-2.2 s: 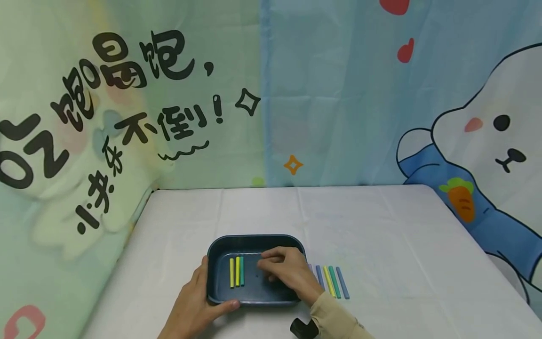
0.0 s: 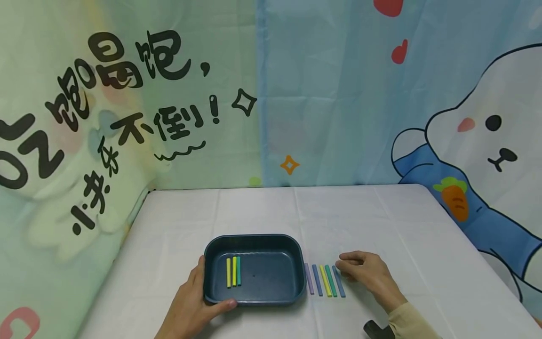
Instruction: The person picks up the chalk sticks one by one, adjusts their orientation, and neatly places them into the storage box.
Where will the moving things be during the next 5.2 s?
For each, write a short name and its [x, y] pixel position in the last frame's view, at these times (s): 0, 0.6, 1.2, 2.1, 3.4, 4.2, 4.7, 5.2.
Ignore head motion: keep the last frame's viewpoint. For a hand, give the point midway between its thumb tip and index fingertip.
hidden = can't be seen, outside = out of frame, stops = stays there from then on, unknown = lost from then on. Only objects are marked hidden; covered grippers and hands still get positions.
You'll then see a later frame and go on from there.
blue chalk stick: [339, 282] [339, 282] [339, 282] [330, 257] [296, 245] [278, 245] [264, 246] [250, 253]
right hand: [351, 253] [350, 263] [349, 265] [344, 244] [313, 231] [296, 232] [283, 234] [271, 240]

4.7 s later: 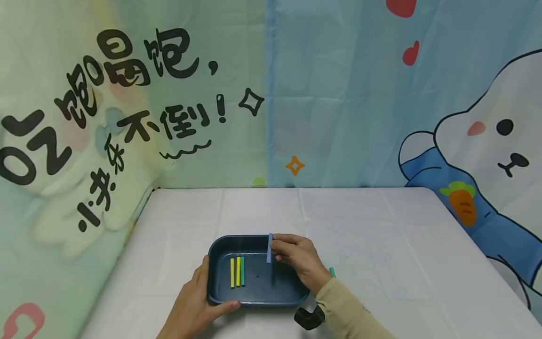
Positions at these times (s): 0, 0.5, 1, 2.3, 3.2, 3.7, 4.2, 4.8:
blue chalk stick: [269, 248] [255, 254] [249, 262] [247, 272] stops
right hand: [288, 235] [276, 241] [269, 248] [268, 257] [280, 248] [294, 240] [315, 233] [337, 243]

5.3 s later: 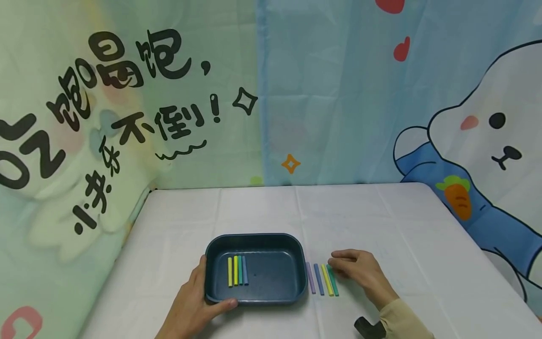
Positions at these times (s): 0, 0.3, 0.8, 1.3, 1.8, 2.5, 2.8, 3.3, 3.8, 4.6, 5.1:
green chalk stick: [333, 280] [333, 280] [333, 280] [332, 280] [333, 280] [333, 275] [330, 267] [317, 261] [303, 254] [270, 251] [261, 254]
right hand: [344, 251] [346, 257] [345, 261] [344, 263] [345, 262] [346, 256] [343, 250] [331, 244] [318, 236] [289, 233] [281, 237]

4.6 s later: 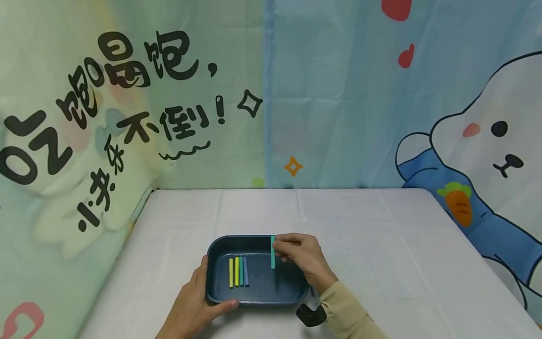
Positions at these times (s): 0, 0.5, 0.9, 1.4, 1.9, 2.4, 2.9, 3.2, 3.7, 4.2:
green chalk stick: [273, 252] [263, 256] [261, 257] [258, 260] [252, 265] [252, 270] stops
right hand: [291, 236] [283, 239] [280, 240] [276, 246] [272, 252] [272, 255] [270, 256] [272, 254] [290, 244] [310, 237]

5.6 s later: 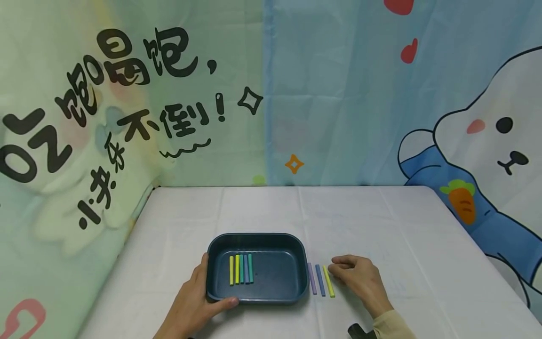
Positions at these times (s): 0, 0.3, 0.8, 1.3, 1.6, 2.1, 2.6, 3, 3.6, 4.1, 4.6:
yellow chalk stick: [329, 281] [329, 281] [329, 281] [327, 280] [327, 280] [327, 274] [324, 263] [317, 254] [294, 246] [270, 248] [259, 252]
right hand: [345, 257] [344, 260] [341, 262] [339, 262] [339, 262] [340, 255] [338, 245] [332, 236] [311, 229] [289, 231] [279, 237]

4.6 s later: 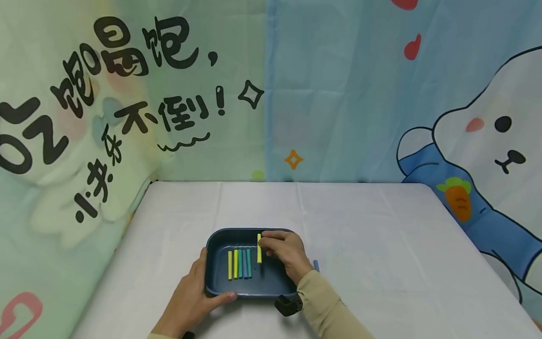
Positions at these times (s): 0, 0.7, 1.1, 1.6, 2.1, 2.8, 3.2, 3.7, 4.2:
yellow chalk stick: [259, 248] [252, 257] stops
right hand: [279, 233] [272, 243] [274, 244] [275, 245] [277, 239] [286, 233] [299, 227] [317, 229] [331, 241]

